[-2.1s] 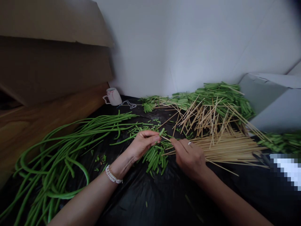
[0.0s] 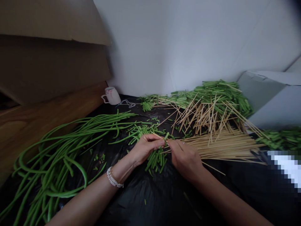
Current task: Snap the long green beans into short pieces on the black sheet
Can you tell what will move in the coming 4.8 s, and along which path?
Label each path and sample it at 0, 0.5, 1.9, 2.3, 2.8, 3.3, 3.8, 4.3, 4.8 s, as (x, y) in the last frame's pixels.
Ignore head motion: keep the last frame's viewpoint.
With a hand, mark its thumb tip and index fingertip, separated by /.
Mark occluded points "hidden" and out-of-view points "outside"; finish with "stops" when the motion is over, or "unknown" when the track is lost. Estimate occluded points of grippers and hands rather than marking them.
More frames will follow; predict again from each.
bamboo skewer: (163, 139) (161, 135) (167, 130) (164, 131) stops
short green bean piece: (166, 137) (164, 134) (172, 133) (171, 133) stops
left hand: (165, 142)/(164, 141) (164, 139)/(164, 139) (152, 127)/(152, 128) (150, 127)/(150, 122) (150, 128)/(150, 124) stops
right hand: (172, 145)/(167, 143) (171, 144)/(167, 144) (179, 138)/(173, 133) (179, 139)/(173, 134) stops

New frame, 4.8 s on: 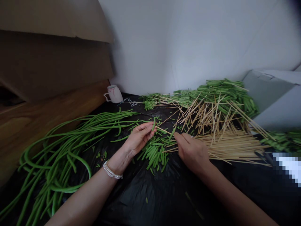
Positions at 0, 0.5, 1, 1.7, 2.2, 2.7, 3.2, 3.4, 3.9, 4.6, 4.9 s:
short green bean piece: (172, 134) (172, 134) (172, 134) (171, 135) (171, 135) (170, 138) (169, 139) (168, 139) (168, 140) (175, 133) (175, 133)
short green bean piece: (154, 126) (154, 125) (154, 126) (155, 126) (155, 126) (156, 127) (162, 133) (164, 134) (166, 137) (173, 132) (173, 132)
left hand: (154, 126)/(155, 123) (154, 126)/(154, 124) (153, 127)/(154, 124) (156, 128)/(155, 125) (156, 128)/(155, 127) (156, 129)/(156, 130) (162, 134)/(161, 134) (165, 137)/(164, 137) (167, 139)/(165, 140) (160, 142)/(160, 141) (161, 141)/(161, 141)
right hand: (180, 140)/(174, 134) (180, 140)/(174, 134) (179, 140)/(173, 134) (179, 142)/(173, 136) (178, 142)/(172, 136) (178, 143)/(171, 139) (176, 143)/(170, 142) (175, 144)/(169, 141) (174, 145)/(168, 144) (181, 138)/(176, 134) (181, 138)/(176, 134)

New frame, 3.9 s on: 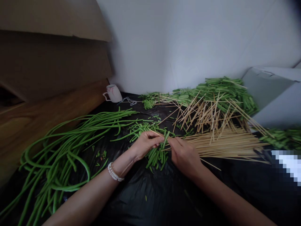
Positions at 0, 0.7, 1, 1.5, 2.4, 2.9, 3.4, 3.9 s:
bamboo skewer: (161, 135) (167, 128) (167, 128) (164, 130) (164, 131) (163, 131) (161, 133) (164, 128)
short green bean piece: (166, 138) (173, 132) (173, 131) (170, 134) (170, 134) (170, 135) (167, 137) (172, 131)
short green bean piece: (165, 136) (172, 130) (171, 130) (168, 132) (168, 132) (168, 133) (165, 135) (170, 131)
short green bean piece: hidden hidden hidden (152, 124) (153, 124) (154, 125) (164, 135) (168, 130)
left hand: (165, 138)/(164, 139) (159, 141)/(159, 139) (160, 140)/(160, 140) (153, 126)/(155, 123) (154, 127)/(155, 125) (154, 128)/(153, 127) (163, 137)/(161, 135) (154, 128)/(153, 131)
right hand: (173, 144)/(167, 142) (180, 137)/(175, 133) (179, 137)/(174, 133) (178, 139)/(172, 134) (177, 140)/(171, 135) (177, 141)/(171, 136) (174, 143)/(168, 139) (179, 138)/(173, 134)

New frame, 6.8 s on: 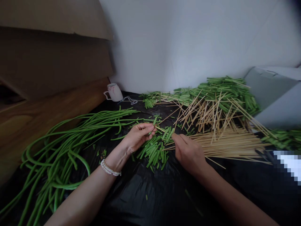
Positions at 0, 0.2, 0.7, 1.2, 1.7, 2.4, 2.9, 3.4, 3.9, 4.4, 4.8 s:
short green bean piece: (154, 124) (154, 125) (155, 126) (157, 127) (161, 132) (166, 128) (164, 129) (164, 129) stops
left hand: (155, 128)/(155, 127) (155, 128)/(155, 128) (156, 129)/(155, 129) (158, 130)/(157, 131) (163, 135)/(162, 136) (158, 134)/(156, 134) (156, 140)/(155, 140) (154, 124)/(154, 124) (154, 124)/(156, 125) (156, 125)/(157, 128) (155, 125)/(156, 124)
right hand: (177, 141)/(171, 136) (175, 141)/(170, 139) (175, 141)/(169, 141) (175, 142)/(169, 140) (173, 142)/(167, 144) (179, 137)/(174, 133) (178, 138)/(172, 134) (177, 139)/(171, 134) stops

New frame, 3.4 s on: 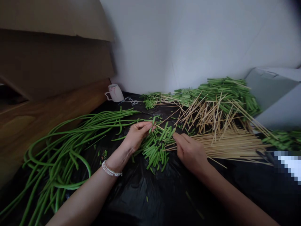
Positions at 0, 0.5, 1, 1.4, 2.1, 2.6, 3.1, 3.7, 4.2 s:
short green bean piece: (152, 124) (153, 125) (155, 125) (155, 124) (155, 124) (156, 124) (157, 125) (158, 126) (161, 130)
left hand: (154, 125)/(155, 124) (155, 124)/(156, 125) (156, 126)/(157, 129) (156, 126)/(156, 125) (156, 128)/(155, 127) (157, 128)/(157, 129) (158, 128)/(157, 130) (159, 129)/(158, 131) (162, 133)/(161, 134)
right hand: (178, 139)/(172, 135) (177, 141)/(172, 136) (177, 142)/(171, 138) (177, 142)/(171, 136) (175, 141)/(169, 141) (175, 141)/(169, 140) (175, 141)/(170, 142) (178, 142)/(170, 137) (174, 141)/(168, 143)

